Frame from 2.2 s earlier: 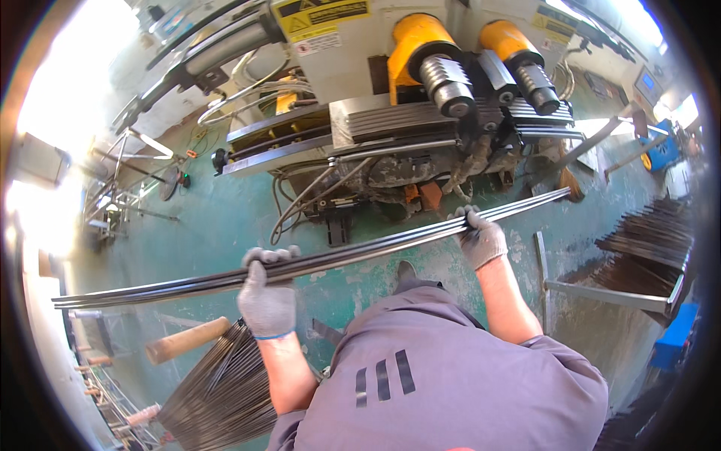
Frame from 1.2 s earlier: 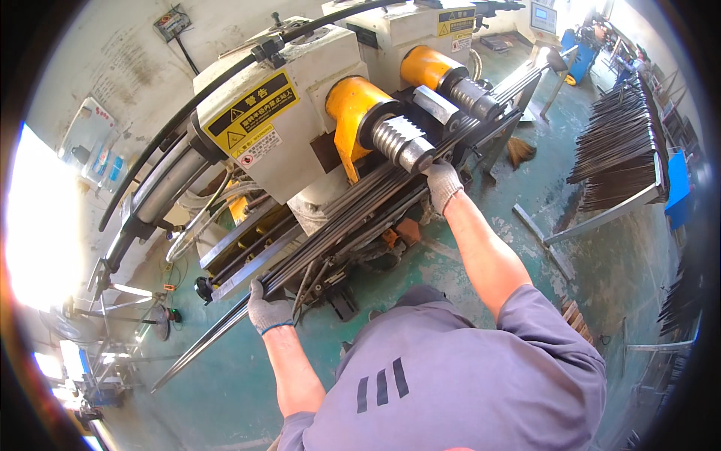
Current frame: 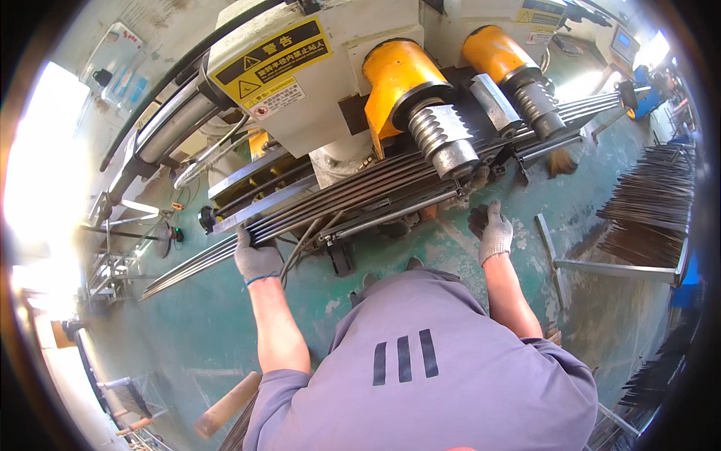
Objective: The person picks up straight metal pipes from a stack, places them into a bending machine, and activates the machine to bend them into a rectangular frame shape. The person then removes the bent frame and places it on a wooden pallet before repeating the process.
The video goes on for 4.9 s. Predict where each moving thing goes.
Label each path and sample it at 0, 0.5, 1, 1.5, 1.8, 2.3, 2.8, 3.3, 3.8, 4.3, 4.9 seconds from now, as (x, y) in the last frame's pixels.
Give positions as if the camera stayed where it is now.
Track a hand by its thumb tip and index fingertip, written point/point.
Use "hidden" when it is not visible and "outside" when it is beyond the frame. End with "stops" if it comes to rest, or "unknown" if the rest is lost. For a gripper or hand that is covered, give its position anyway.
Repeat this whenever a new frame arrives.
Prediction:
bundle of metal pipes: (389, 178) (385, 179) (372, 185) (328, 200) (328, 203) (312, 213) (297, 211) (294, 218) (333, 198) (401, 174) (401, 174)
left hand: (239, 229)/(246, 219) (248, 228)/(258, 214) (289, 207)/(298, 198) (166, 284)/(173, 272) (153, 290)/(162, 283) (162, 281)/(167, 277) (160, 283)/(161, 279) (165, 281)/(169, 271) (163, 285)/(171, 276) (196, 299)/(210, 290) (315, 234)/(318, 224)
right hand: (495, 200)/(481, 205) (479, 204)/(469, 211) (463, 199)/(458, 207) (480, 255)/(476, 266) (487, 281)/(484, 289) (486, 267)/(486, 271) (483, 276)/(483, 274) (460, 264)/(459, 272) (436, 259)/(438, 266) (449, 270)/(451, 275) (469, 223)/(471, 226)

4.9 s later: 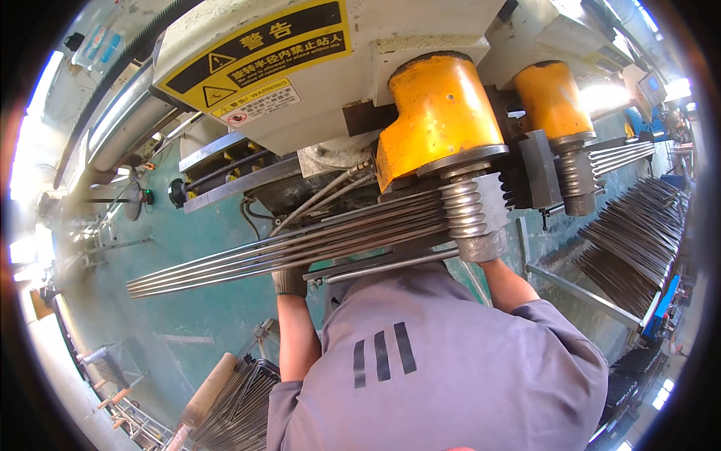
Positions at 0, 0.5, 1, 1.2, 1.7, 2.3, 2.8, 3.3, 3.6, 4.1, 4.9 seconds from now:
bundle of metal pipes: (417, 216) (417, 216) (417, 216) (418, 189) (485, 175) (467, 158) (467, 157) (465, 160) (469, 159) (468, 159) (465, 167)
left hand: (297, 245)/(300, 230) (273, 250)/(284, 243) (241, 257)/(253, 253) (233, 267)/(250, 247) (89, 307)/(101, 247) unknown
right hand: (457, 231)/(458, 234) (453, 285)/(453, 290) (467, 267)/(463, 271) (501, 231)/(500, 221) (547, 190)/(536, 173) (528, 148)/(533, 138) (535, 152)/(537, 141) (537, 150)/(534, 138) (536, 151)/(532, 139) (533, 149)/(530, 134) (508, 152)/(508, 144)

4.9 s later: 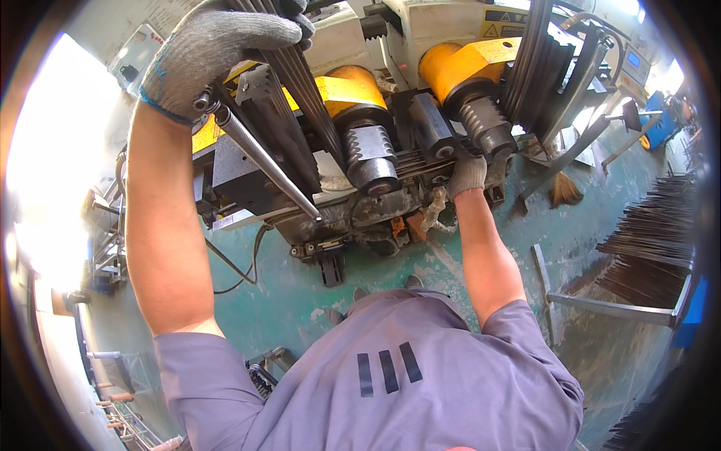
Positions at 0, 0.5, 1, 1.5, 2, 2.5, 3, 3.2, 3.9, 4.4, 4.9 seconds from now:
bundle of metal pipes: (415, 165) (415, 165) (431, 171) (449, 176) (349, 335) (321, 374) (311, 373) (311, 373) (290, 381) (269, 394) outside
bundle of U-shaped bent pipes: (261, 374) (261, 374) (261, 374) (261, 374) (261, 374) (261, 374) (261, 374) (293, 386) (269, 397) (256, 412) outside
left hand: (299, 26)/(305, 8) (315, 15)/(311, 10) (257, 38)/(255, 43) (301, 169)/(300, 125) (201, 412)/(195, 410) (271, 438)/(271, 440) (292, 427)/(292, 428) (311, 419)/(315, 421) (266, 437)/(266, 424) (239, 438)/(234, 431) outside
right hand: (454, 145)/(453, 139) (446, 153)/(447, 139) (466, 155)/(468, 147) (473, 181)/(483, 165) (367, 287)/(371, 274) (287, 362)/(287, 357) (284, 361)/(285, 353) (279, 370)/(280, 356) (271, 366)/(269, 364) (267, 373)/(267, 372) (246, 428)/(243, 426)

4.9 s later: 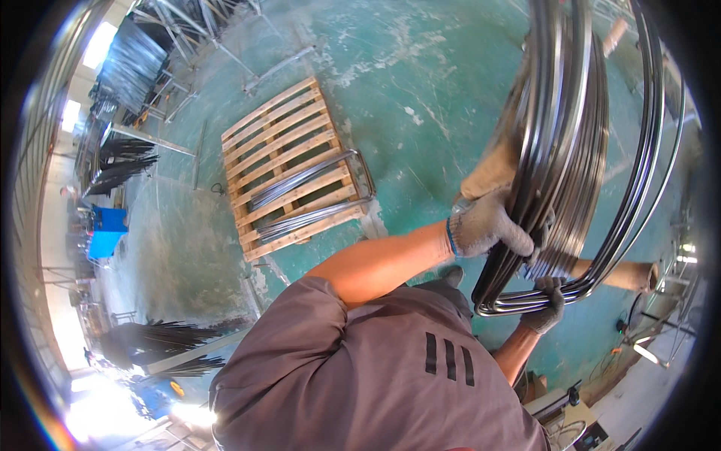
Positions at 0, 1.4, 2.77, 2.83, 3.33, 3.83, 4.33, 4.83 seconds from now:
bundle of metal pipes: (524, 301) (344, 102) stops
bundle of U-shaped bent pipes: (526, 301) (340, 99) (340, 108) stops
left hand: (528, 249)/(544, 216) (292, 142)/(293, 141) (344, 147)/(343, 148) (345, 151)/(344, 151) (326, 169)/(327, 165) (358, 216)/(359, 211) (421, 199)/(422, 190) (436, 205)/(437, 198)
right hand: (555, 292)/(561, 281) (340, 95)/(344, 93) (370, 123)/(381, 118) (378, 128)/(389, 124) (420, 195)/(433, 190) (482, 208)/(512, 218) (484, 210)/(492, 216) (504, 209)/(501, 210)

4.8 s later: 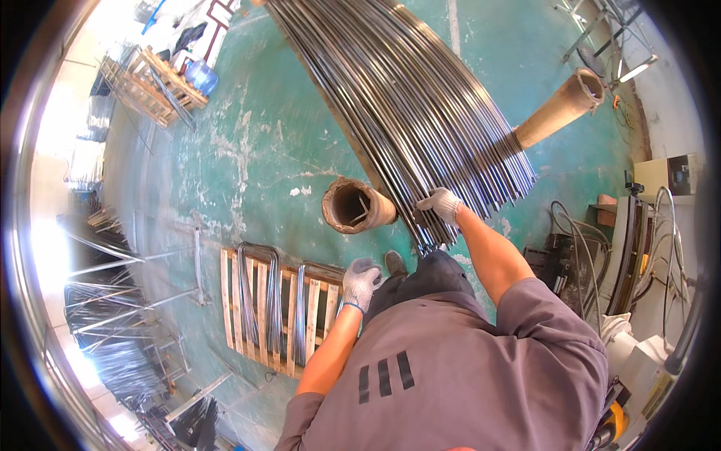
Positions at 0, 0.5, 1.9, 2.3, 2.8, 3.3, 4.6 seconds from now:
bundle of metal pipes: (366, 113) (388, 135) (461, 306) (526, 380) (572, 418) (596, 405) (595, 396)
left hand: (376, 271)/(371, 261) (422, 247)/(424, 242) (439, 221)/(441, 232) (577, 304)/(578, 302) (619, 392)/(627, 383) (652, 314)/(648, 318) (639, 333)/(636, 338)
right hand: (418, 202)/(418, 201) (454, 243)/(457, 251) (485, 405)/(488, 407) (499, 439)/(499, 439) (530, 445)/(532, 443) (567, 447)/(564, 443) (572, 419)/(574, 418)

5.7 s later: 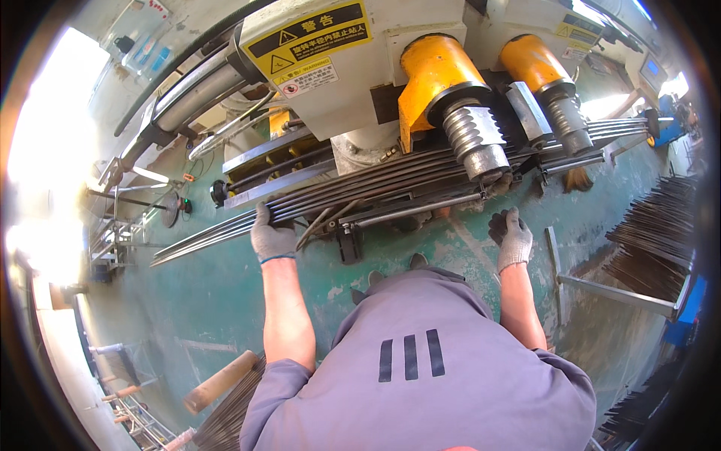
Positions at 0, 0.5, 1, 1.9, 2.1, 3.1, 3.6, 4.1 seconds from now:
bundle of metal pipes: (406, 173) (412, 175) (375, 180) (318, 194) (311, 202) (422, 177) stops
left hand: (257, 204)/(267, 197) (269, 200)/(280, 190) (304, 193)/(311, 182) (165, 253)/(171, 247) (169, 252)/(178, 244) (183, 266)/(195, 257) (342, 247)/(339, 234) (326, 233)/(336, 231)
right hand: (513, 207)/(503, 211) (501, 212)/(494, 216) (482, 211)/(480, 218) (467, 287)/(462, 293) (461, 278)/(458, 283) (451, 284)/(450, 289) (482, 237)/(481, 241) (485, 272)/(484, 278)

